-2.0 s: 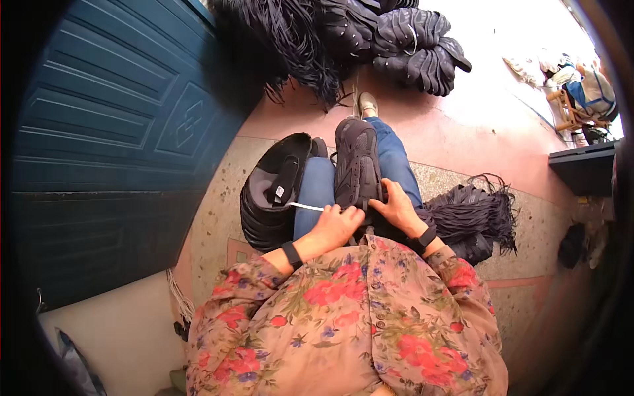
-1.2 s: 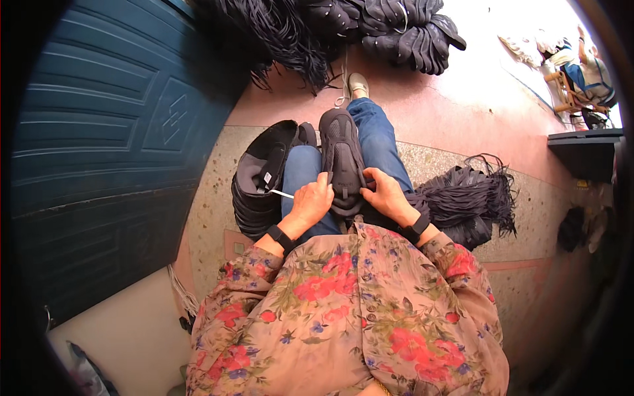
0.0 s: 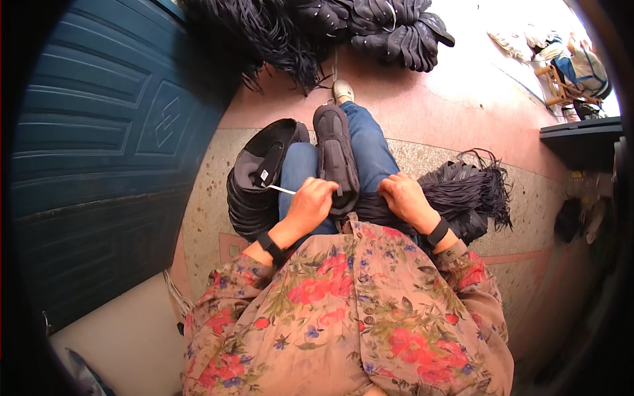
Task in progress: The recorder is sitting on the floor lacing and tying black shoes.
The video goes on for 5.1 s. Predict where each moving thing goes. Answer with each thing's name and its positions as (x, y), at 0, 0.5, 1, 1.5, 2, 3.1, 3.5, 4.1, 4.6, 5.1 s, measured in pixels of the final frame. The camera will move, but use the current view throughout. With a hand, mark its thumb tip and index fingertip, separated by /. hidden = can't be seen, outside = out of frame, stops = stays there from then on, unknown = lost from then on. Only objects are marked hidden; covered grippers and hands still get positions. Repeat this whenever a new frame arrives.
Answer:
black shoelace: hidden (386, 178) (445, 183) (383, 182) (342, 149) (328, 140) (327, 142) (331, 139) (322, 129) (317, 122)
left hand: (329, 193)/(334, 187) (380, 195)/(379, 191) (349, 209)/(349, 213) (339, 193)/(337, 192) (330, 150)/(318, 142) (321, 147)/(318, 139) (324, 147)/(321, 140) (113, 218)/(116, 221) (79, 217)/(82, 218) (62, 220)/(63, 219)
right hand: (384, 194)/(385, 192) (407, 174)/(397, 158) (561, 156)/(564, 139) (444, 170)/(438, 159) (354, 150)/(352, 153) (341, 145)/(339, 142) (336, 146)/(330, 137) (461, 149)/(457, 145) (602, 190)/(605, 179) (614, 207)/(616, 196)

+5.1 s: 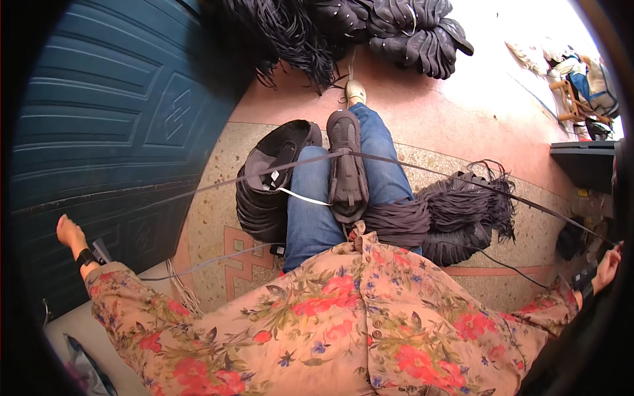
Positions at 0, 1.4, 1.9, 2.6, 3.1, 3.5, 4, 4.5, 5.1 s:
black shoelace: (346, 152) (358, 159) (356, 156) (358, 157) (352, 156) (351, 154) (350, 153) (343, 141) (354, 143)
left hand: (64, 212)/(65, 212) (357, 160)/(357, 161) (355, 160)/(355, 159) (356, 164)/(349, 161) (349, 183)/(347, 187) (325, 158)/(329, 154) (336, 155)/(338, 161) (337, 152)/(334, 151) (348, 149)/(341, 147)

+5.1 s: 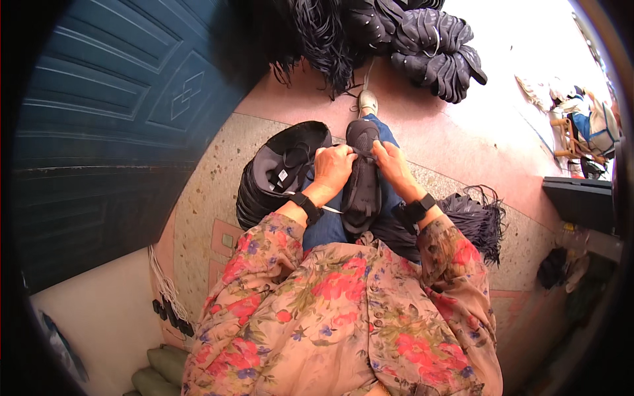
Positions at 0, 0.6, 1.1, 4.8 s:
black shoe upper: (363, 174) (357, 174) (364, 169) (350, 166)
left hand: (356, 158)/(350, 155) (348, 166)/(350, 156) (357, 192)/(368, 175) (111, 142)/(110, 152)
right hand: (372, 148)/(372, 157) (357, 167)/(361, 166) (382, 202)/(387, 205) unknown

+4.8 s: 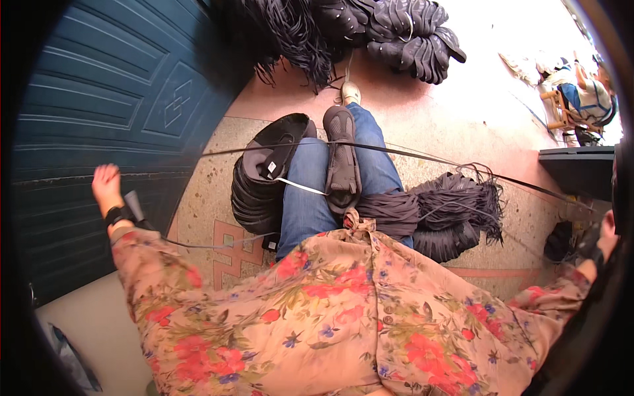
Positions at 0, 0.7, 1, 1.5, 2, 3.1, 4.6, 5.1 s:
black shoelace: (344, 144) (346, 145) (347, 146) (345, 146) (348, 147) (344, 145) (349, 145) (381, 149)
left hand: (108, 153)/(108, 163) (334, 152)/(336, 153) (335, 148)/(335, 153) (329, 153)/(328, 155) (333, 147)/(330, 153) (335, 157)/(331, 151) (316, 136)/(312, 133) (363, 140)/(366, 134)

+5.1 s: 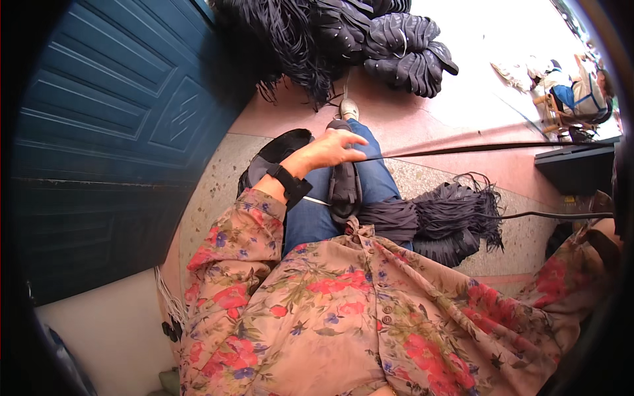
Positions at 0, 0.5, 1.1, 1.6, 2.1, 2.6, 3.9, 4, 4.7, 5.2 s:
black shoe upper: (344, 175) (344, 175) (344, 175) (340, 171) (342, 172) (343, 171) (345, 169) (347, 171) (353, 160) (353, 160)
black shoelace: (376, 157) (340, 157) (340, 163) (339, 164) (341, 165) (343, 163) (345, 156) (347, 157) (344, 165) (344, 162)
left hand: (359, 149)/(361, 144) (133, 156)/(133, 164) (318, 169)/(316, 168) (329, 172)/(331, 175) (324, 171)/(322, 174) (332, 165)/(327, 170) (344, 159)/(340, 154) (342, 161)/(338, 155) (336, 176)/(333, 174) (343, 181)/(338, 165)

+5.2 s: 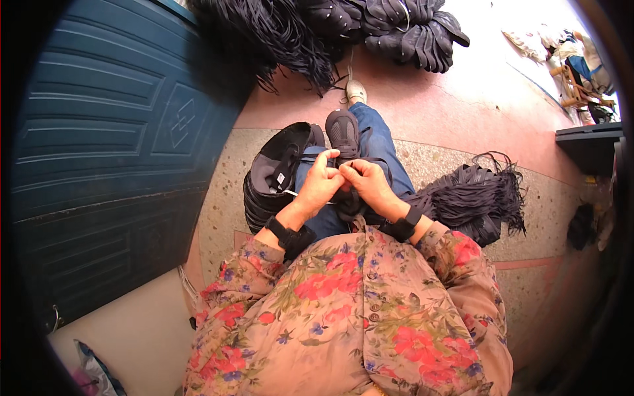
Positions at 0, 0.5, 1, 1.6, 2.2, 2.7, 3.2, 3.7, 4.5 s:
black shoe upper: (345, 156) (345, 156) (345, 156) (345, 156) (345, 156) (345, 156) (345, 156) (345, 156) (332, 166)
left hand: (345, 175)/(340, 157) (360, 200)/(389, 189) (244, 122)/(251, 121) (95, 192)/(96, 191) (292, 166)/(291, 171) (323, 164)/(322, 168) (313, 166)/(318, 165) (328, 179)/(330, 173) (334, 171)/(331, 170)
right hand: (344, 167)/(340, 174) (333, 237)/(334, 227) (518, 176)/(514, 177) (564, 192)/(560, 187) (367, 159)/(367, 152) (372, 168)/(375, 167) (390, 156)/(390, 153) (375, 164)/(376, 165) (370, 165)/(376, 164)

